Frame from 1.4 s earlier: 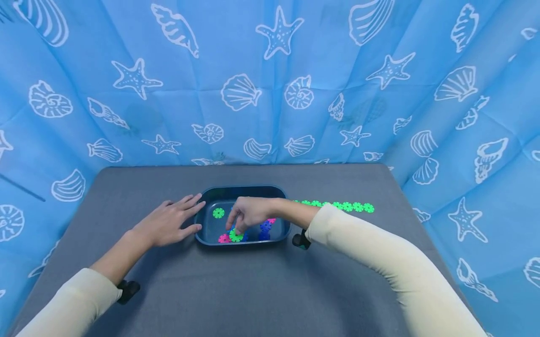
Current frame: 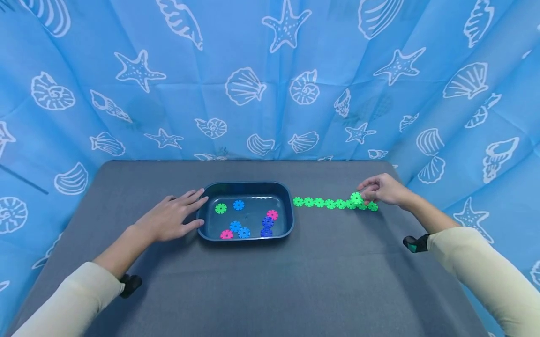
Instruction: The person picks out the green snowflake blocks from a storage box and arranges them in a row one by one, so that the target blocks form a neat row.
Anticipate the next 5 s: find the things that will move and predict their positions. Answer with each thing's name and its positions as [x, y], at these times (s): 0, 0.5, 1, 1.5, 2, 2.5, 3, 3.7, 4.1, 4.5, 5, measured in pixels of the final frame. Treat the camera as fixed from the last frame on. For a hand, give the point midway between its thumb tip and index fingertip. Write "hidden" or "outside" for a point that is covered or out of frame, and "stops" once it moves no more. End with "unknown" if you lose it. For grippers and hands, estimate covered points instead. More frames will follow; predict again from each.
green snowflake block: [356, 198] [379, 201] [385, 206] stops
green snowflake block: [221, 209] [221, 209] [221, 209] [221, 209] [221, 209] [221, 209] [221, 209] [221, 209] [218, 209] [212, 219] [213, 234]
right hand: [365, 193] [390, 196] [396, 205] [396, 206] [380, 187] [325, 165] [267, 175] [228, 198] [222, 201] [220, 213] [219, 224]

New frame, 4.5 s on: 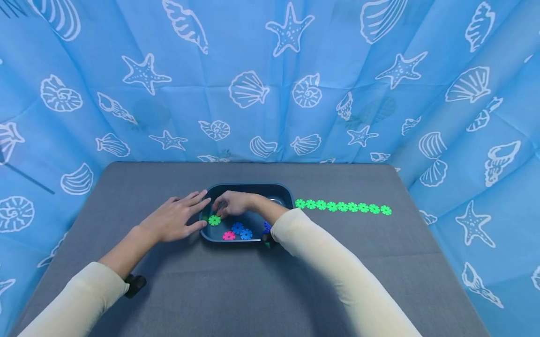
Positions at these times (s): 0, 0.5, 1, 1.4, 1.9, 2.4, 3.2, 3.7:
green snowflake block: [214, 220] [216, 234] [220, 236] [224, 238] [228, 240] [233, 235] [315, 194] [375, 186]
right hand: [222, 214] [222, 225] [223, 234] [225, 233] [230, 233] [237, 228] [320, 190] [381, 182]

